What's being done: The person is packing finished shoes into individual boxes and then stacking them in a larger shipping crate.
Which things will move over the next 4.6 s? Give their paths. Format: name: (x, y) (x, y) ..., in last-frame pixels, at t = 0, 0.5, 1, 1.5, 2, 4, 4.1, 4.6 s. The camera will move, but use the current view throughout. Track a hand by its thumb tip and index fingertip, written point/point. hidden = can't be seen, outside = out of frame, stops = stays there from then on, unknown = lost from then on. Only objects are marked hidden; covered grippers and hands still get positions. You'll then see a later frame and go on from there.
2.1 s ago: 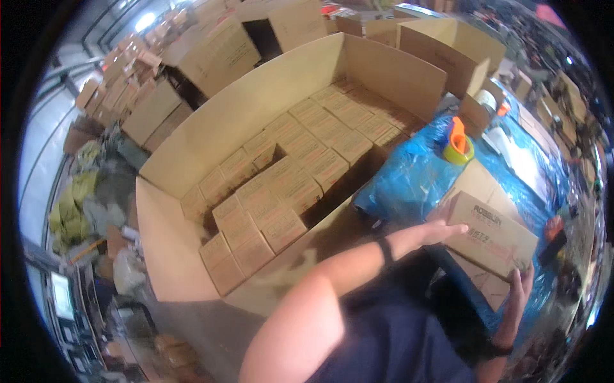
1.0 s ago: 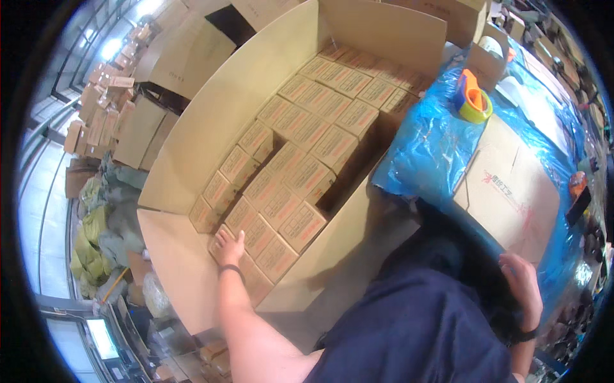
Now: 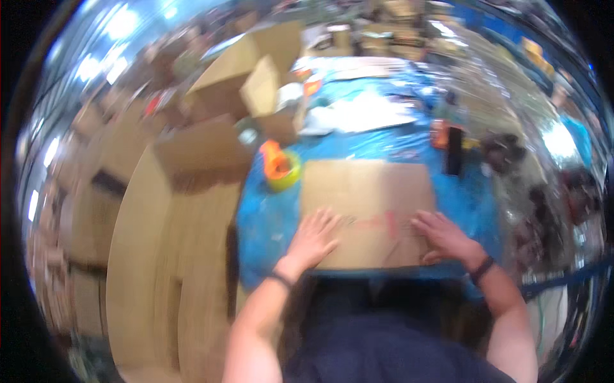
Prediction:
brown printed shoe box: (366, 213) (398, 217) (386, 202) (393, 221) (406, 180) (324, 227) stops
grey shoe with orange sole: (491, 153) (491, 153) (491, 153) (491, 153) (491, 153) (402, 214) (386, 217) (391, 231)
grey shoe with orange sole: (508, 156) (508, 156) (508, 156) (508, 156) (508, 156) (467, 158) (407, 171) (414, 200)
left hand: (338, 241)/(337, 214) (300, 237)/(307, 230) (291, 205)/(272, 176) (323, 222)/(324, 207) (334, 213)/(327, 189) (397, 207)/(400, 197) (408, 242)/(415, 232) (359, 224)/(356, 205)
right hand: (426, 260)/(415, 221) (437, 229)/(437, 226) (395, 216)/(397, 204) (416, 201)/(413, 180) (444, 200)/(449, 175) (460, 167)/(461, 161) (430, 191)/(427, 184) (438, 198)/(439, 177)

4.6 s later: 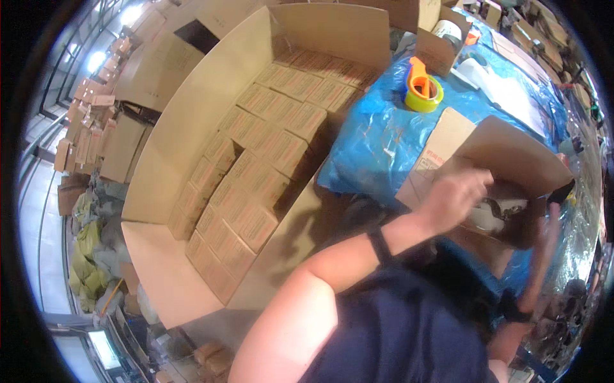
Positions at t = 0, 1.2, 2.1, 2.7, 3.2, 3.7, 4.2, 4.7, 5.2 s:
brown printed shoe box: (504, 187) (523, 206) (199, 158) hidden hidden hidden hidden hidden hidden
brown printed shoe box: (436, 153) (436, 153) (436, 153) (436, 153) (487, 200) (482, 198) (504, 201) (479, 191) (490, 211)
left hand: (471, 193)/(477, 173) (431, 228)/(452, 199) (176, 149)/(166, 126) (203, 169)/(198, 156) (388, 163)/(407, 143) (403, 178)/(417, 154) (389, 153)/(392, 130) (424, 156)/(415, 119) (441, 176)/(468, 149)
right hand: (528, 216)/(537, 199) (513, 255)/(523, 234) (431, 245)/(427, 227) (425, 262)/(424, 253) (481, 240)/(500, 217) (475, 249)/(483, 230) (569, 227)/(574, 213) (501, 195)/(499, 189) (507, 209)/(516, 182)

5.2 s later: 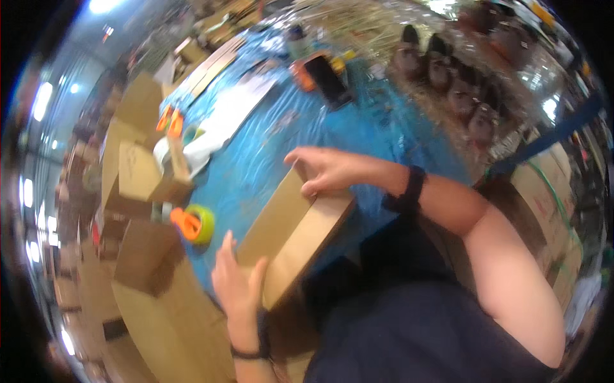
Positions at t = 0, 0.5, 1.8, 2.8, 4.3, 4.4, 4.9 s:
brown printed shoe box: (288, 235) (243, 213) (216, 227) (288, 237) outside outside outside
grey shoe with orange sole: (407, 53) (388, 62) (230, 208) hidden hidden hidden hidden
grey shoe with orange sole: (438, 63) hidden (323, 178) hidden hidden hidden hidden
left hand: (252, 262)/(229, 234) (260, 263)/(250, 260) (240, 243)/(218, 225) (257, 278)/(257, 277) outside outside outside
right hand: (311, 186)/(287, 162) (391, 64)/(394, 49) (369, 156)/(341, 151) (317, 158)/(312, 159) (300, 279)/(283, 277) (307, 283)/(293, 282) (330, 274)/(320, 267)

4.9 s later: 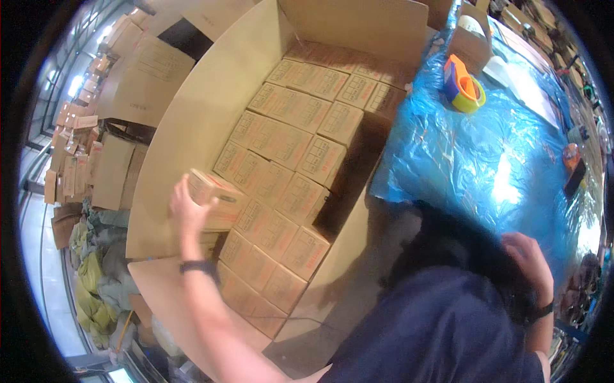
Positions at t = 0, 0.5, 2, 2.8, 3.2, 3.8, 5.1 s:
green plastic strap: hidden hidden outside (526, 372) (526, 363) (527, 355) (536, 363)
left hand: (211, 199)/(182, 174) (289, 155)/(284, 142) (523, 365)/(530, 366) (515, 353)/(521, 368) (514, 353)/(520, 367) (509, 352)/(519, 367) (517, 354)/(534, 360)
right hand: (508, 250)/(504, 237) (524, 268)/(523, 259) (497, 381)/(498, 379) (487, 382)/(490, 377) (491, 371)/(492, 367) (491, 371)/(490, 366) outside/(500, 379)

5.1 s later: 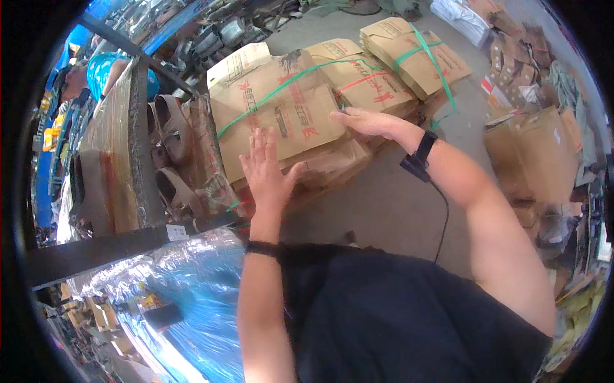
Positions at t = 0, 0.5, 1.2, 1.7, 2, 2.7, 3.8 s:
stack of flat cardboard box blanks: (273, 110) (262, 116) (204, 234) outside outside (252, 364) outside
brown printed shoe box: hidden hidden hidden hidden hidden (244, 372) outside
left hand: (295, 168)/(269, 132) (294, 174)/(270, 139) (247, 345)/(204, 311) outside outside outside outside
right hand: (326, 112)/(331, 120) (309, 109)/(303, 115) (417, 124)/(383, 63) (236, 325)/(168, 309) (233, 345)/(186, 341) (211, 325)/(190, 326) outside

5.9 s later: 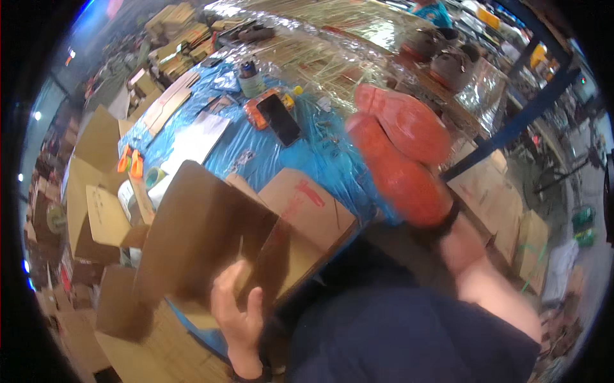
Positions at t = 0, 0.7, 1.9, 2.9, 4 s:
pair of grey shoes with orange soles: (403, 153) (349, 184) (218, 254) hidden hidden
brown printed shoe box: (225, 249) (208, 248) (208, 248) (238, 267) (222, 264)
left hand: (261, 286)/(236, 264) (311, 289)/(321, 262) (256, 309)/(246, 285) (246, 307)/(213, 282) (232, 322)/(215, 310)
right hand: (387, 119)/(386, 91) (321, 186)/(309, 162) (248, 252)/(240, 250) (277, 245)/(237, 232) (266, 236)/(222, 243)

